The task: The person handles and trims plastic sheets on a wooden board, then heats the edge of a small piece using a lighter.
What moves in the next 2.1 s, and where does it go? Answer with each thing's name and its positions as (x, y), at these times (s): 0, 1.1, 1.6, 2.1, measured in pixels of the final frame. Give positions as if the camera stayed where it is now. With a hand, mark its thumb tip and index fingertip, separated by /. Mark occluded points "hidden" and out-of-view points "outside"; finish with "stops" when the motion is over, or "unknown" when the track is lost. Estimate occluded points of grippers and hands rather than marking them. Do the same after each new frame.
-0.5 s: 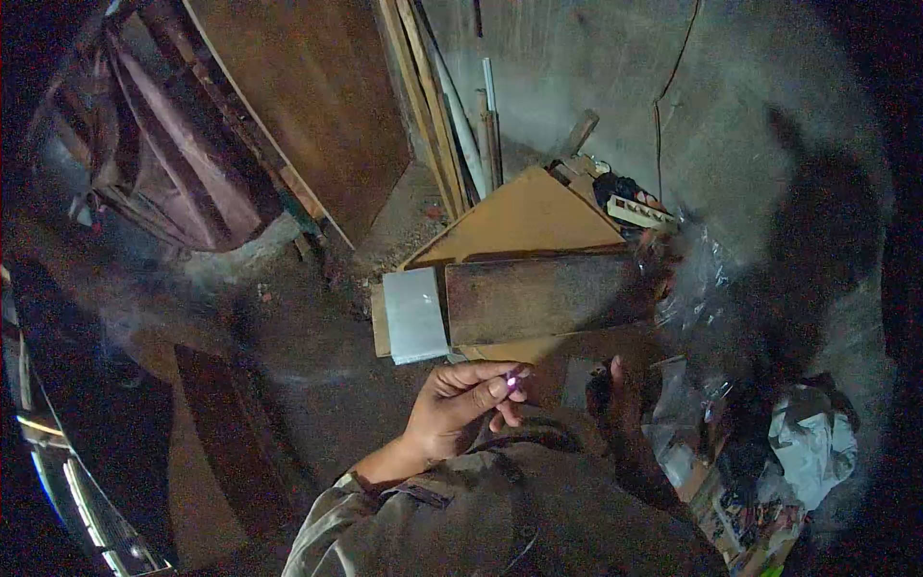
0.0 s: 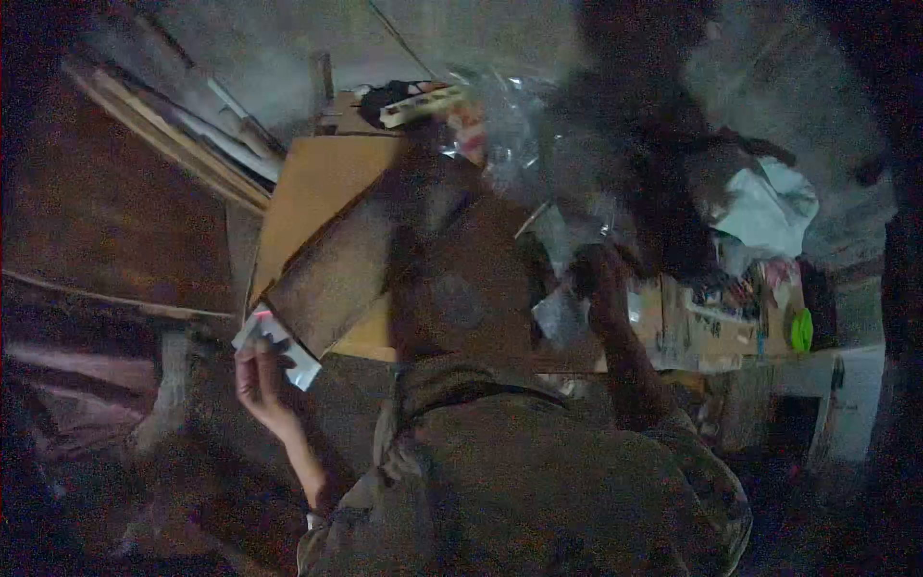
slim pink-purple tool: (263, 317) (377, 320) (374, 338) (351, 255)
left hand: (261, 347)/(262, 335) (386, 335)/(383, 329) (385, 354)/(384, 351) (352, 377)/(354, 366)
right hand: (592, 254)/(578, 257) (653, 314)/(656, 308) (395, 360)/(389, 345) (363, 263)/(362, 252)

